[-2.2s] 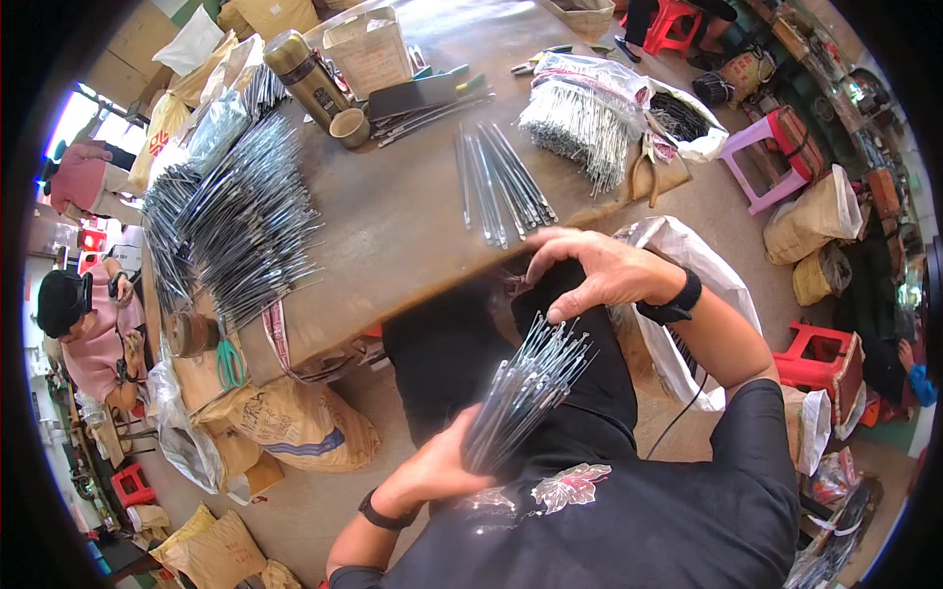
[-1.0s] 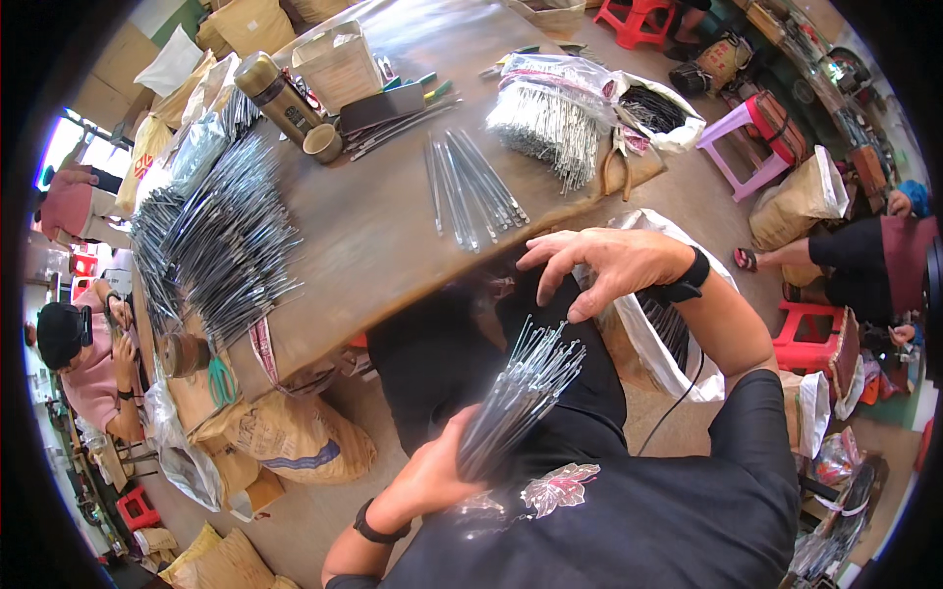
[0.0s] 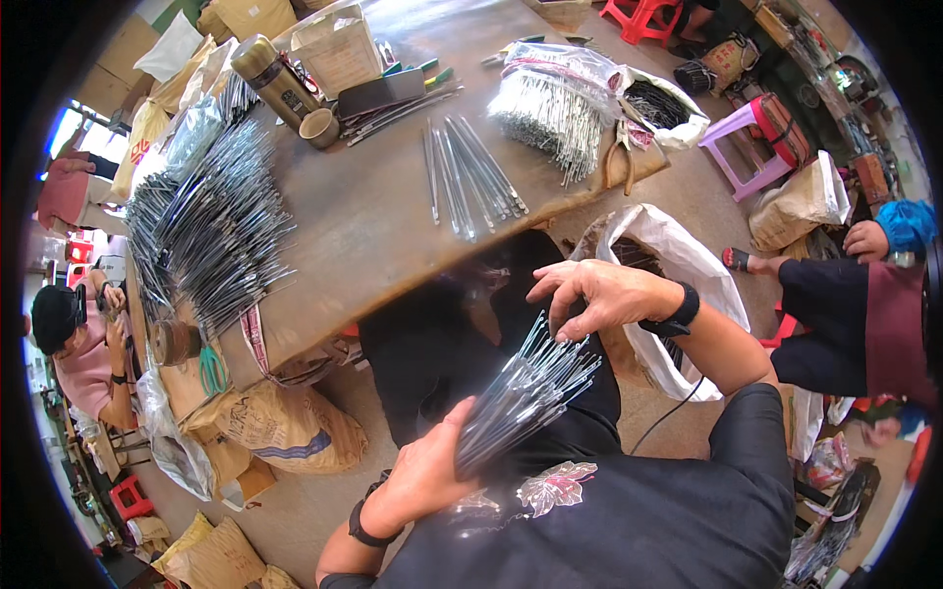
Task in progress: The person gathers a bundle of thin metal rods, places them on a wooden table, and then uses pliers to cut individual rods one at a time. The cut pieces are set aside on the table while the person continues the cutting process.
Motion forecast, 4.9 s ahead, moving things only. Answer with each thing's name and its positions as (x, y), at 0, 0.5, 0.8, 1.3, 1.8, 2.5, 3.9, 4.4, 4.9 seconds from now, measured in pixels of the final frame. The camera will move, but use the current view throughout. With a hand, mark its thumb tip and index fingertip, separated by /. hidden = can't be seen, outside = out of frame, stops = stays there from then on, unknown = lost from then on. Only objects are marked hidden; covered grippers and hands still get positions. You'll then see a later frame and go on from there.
large bundle of thin metal rods: (525, 395) (517, 394) (518, 395) (521, 395) (522, 402) (518, 397) (505, 387) (494, 385) (485, 381)
right hand: (568, 344)/(557, 334) (559, 346)/(541, 331) (556, 344)/(549, 339) (579, 341)/(573, 330) (565, 374)/(561, 366) (578, 344)/(571, 326) (575, 354)/(550, 342) (555, 343)/(553, 331) (585, 324)/(588, 312)

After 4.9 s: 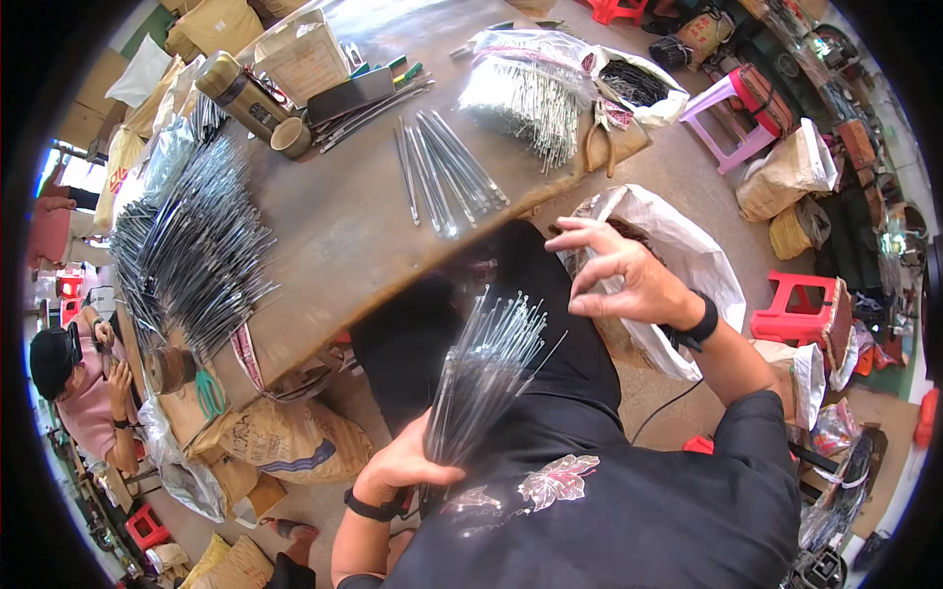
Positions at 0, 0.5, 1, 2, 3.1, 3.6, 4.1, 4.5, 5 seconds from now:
large bundle of thin metal rods: (480, 380) (477, 379) (474, 373) (483, 382) (501, 382) (478, 374) (386, 368) (402, 355) (391, 368)
left hand: (465, 478)/(471, 403) (467, 476)/(473, 414) (464, 472)/(470, 411) (474, 475)/(472, 397) (477, 472)/(480, 398) (475, 474)/(469, 400) (453, 453)/(425, 400) (451, 432)/(381, 396) (456, 439)/(378, 415)
right hand: (576, 315)/(579, 302) (538, 338)/(539, 329) (565, 285)/(551, 251) (511, 335)/(511, 319) (527, 327)/(518, 316) (509, 231)/(497, 231) (526, 270)/(507, 276) (447, 424)/(405, 405) (409, 437)/(386, 421)

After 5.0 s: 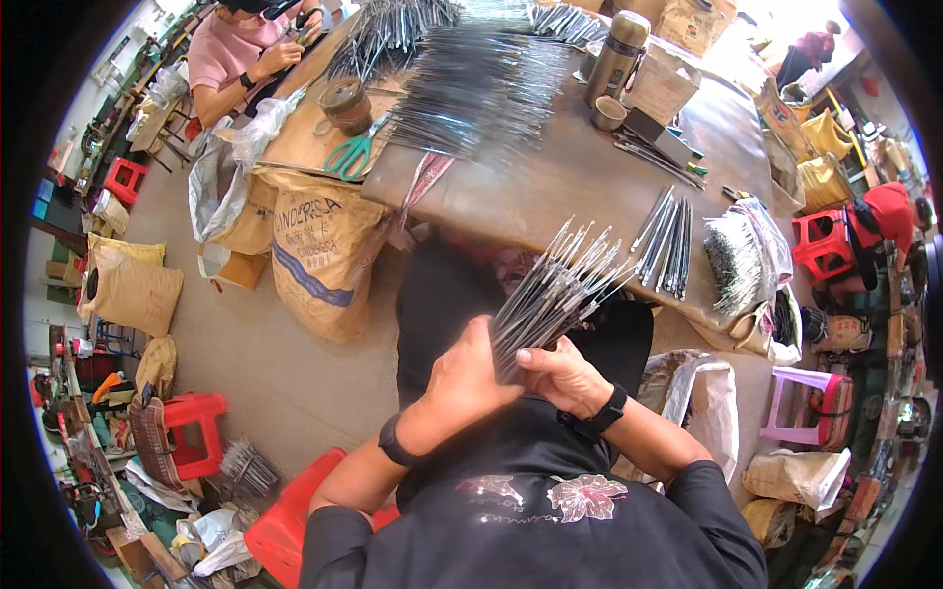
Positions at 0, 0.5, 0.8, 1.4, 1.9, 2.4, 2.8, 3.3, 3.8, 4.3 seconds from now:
large bundle of thin metal rods: (551, 302) (566, 303) (565, 304) (493, 263) (472, 178) (470, 123) (461, 125) (460, 133) (466, 144) (461, 154)
left hand: (521, 391)/(485, 318) (538, 395)/(510, 332) (541, 397)/(526, 329) (487, 347)/(469, 289) (443, 266)/(423, 210) (400, 146)/(422, 117) (410, 129)/(434, 104) (403, 148)/(433, 105) (423, 144)/(448, 116) (409, 180)/(440, 110)
right hand: (520, 353)/(502, 327) (537, 355)/(523, 335) (545, 364)/(532, 336) (480, 340)/(465, 294) (444, 267)/(426, 227) (427, 179)/(423, 155) (437, 157)/(430, 153) (450, 164)/(443, 162) (450, 181)/(443, 177) (444, 191)/(425, 190)

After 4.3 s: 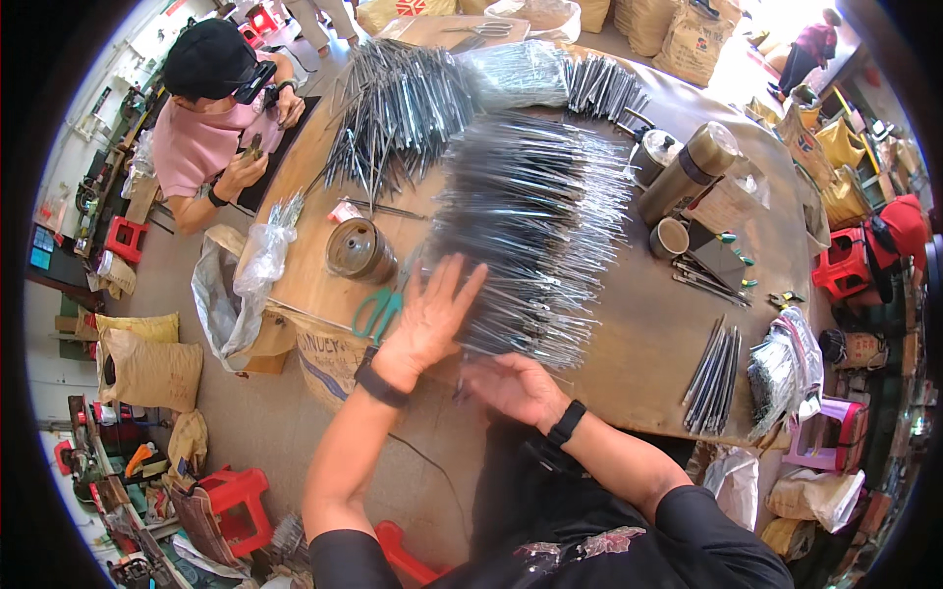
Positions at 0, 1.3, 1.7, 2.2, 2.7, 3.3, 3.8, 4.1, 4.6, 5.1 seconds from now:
small bunch of metal rods: (713, 377) (713, 377) (713, 377) (713, 377) (713, 377) (712, 376) (694, 355) (687, 353) (694, 379) (694, 379)
left hand: (454, 341)/(483, 265) (454, 346)/(461, 306) (453, 345)/(442, 311) (461, 357)/(440, 333) (614, 414)/(621, 408) (671, 408)/(688, 376) (654, 413)/(672, 383) (640, 405)/(651, 378) (622, 375)/(622, 364) (627, 388)/(623, 383)
right hand: (497, 357)/(474, 352) (556, 408)/(542, 403) (659, 444)/(652, 438) (698, 465)/(693, 457) (758, 475)/(758, 468) (703, 399)/(726, 384) (673, 388)/(692, 369) (663, 390)/(685, 369) (766, 447)/(773, 440) (763, 442)/(777, 437)

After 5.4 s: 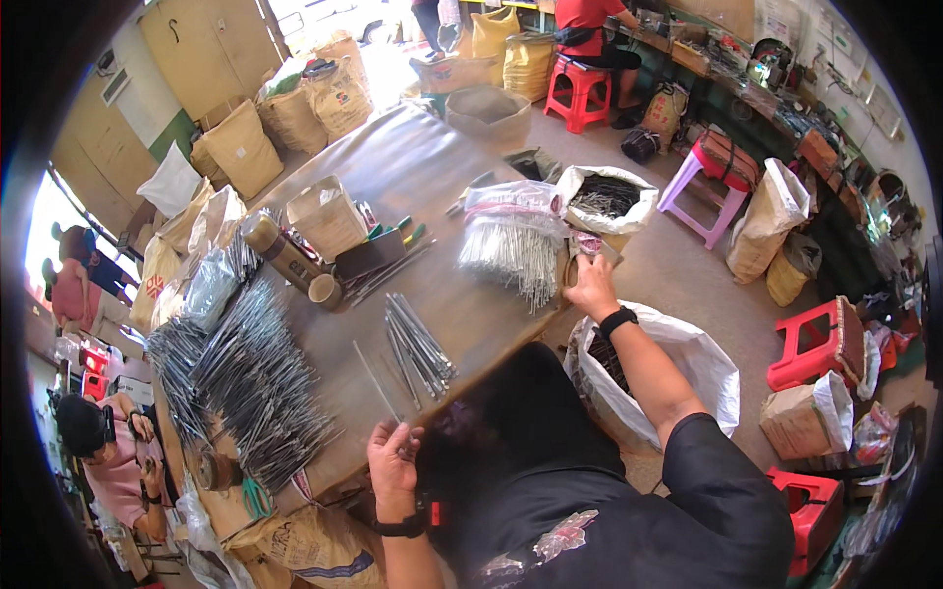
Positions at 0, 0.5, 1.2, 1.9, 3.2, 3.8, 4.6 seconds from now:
brown-handled pliers: (572, 267) (599, 279) (582, 253) (571, 258) (498, 398) (484, 404) (478, 423)
hinged metal rod: (379, 386) (373, 387) (387, 394) (416, 408) (434, 445) (384, 446) (382, 442)
thin silver wire: hidden hidden hidden (562, 278) (486, 416) stops
left hand: (402, 424)/(395, 422) (404, 434)/(396, 427) (418, 442)/(411, 432) (436, 446)/(433, 436) (467, 463)/(450, 452) (447, 465)/(430, 455) (453, 462)/(439, 453)
right hand: (568, 288)/(579, 259) (598, 273)/(587, 270) (555, 266)/(558, 258) (564, 248)/(560, 252) (483, 414)/(487, 405) (466, 423)/(469, 411) (458, 449)/(458, 427)

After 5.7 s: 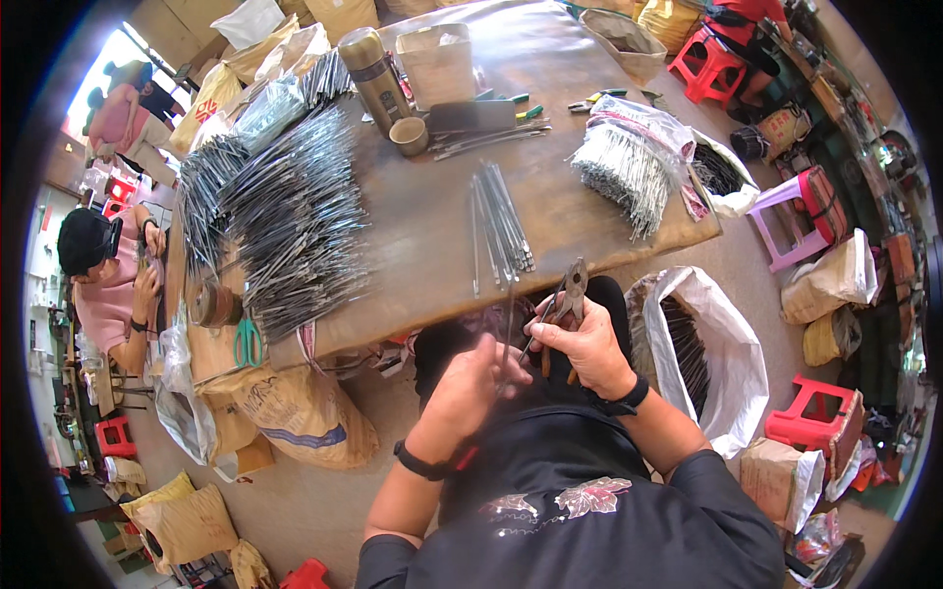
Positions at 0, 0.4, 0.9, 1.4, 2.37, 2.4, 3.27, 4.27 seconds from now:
brown-handled pliers: (566, 305) (574, 320) (557, 335) (550, 333) (550, 327) (552, 325) (606, 303) (784, 348)
hinged metal rod: (508, 342) (516, 362) (532, 385) (538, 381) (544, 358) (545, 349) (410, 254) (410, 254)
hinged metal rod: (474, 241) (474, 241) (474, 241) (474, 241) (474, 241) (474, 241) (474, 241) (363, 361)
left hand: (511, 356)/(518, 355) (508, 352)/(501, 338) (503, 348)/(507, 328) (501, 342)/(506, 324) (503, 337)/(497, 310) (503, 341)/(495, 312) (483, 288)/(460, 272) (350, 432)/(357, 398)
right hand: (536, 328)/(540, 313) (572, 304)/(548, 315) (562, 371)/(539, 326) (568, 355)/(552, 324) (565, 349)/(556, 328) (565, 348)/(557, 327) (601, 332)/(588, 310) (790, 367)/(781, 338)

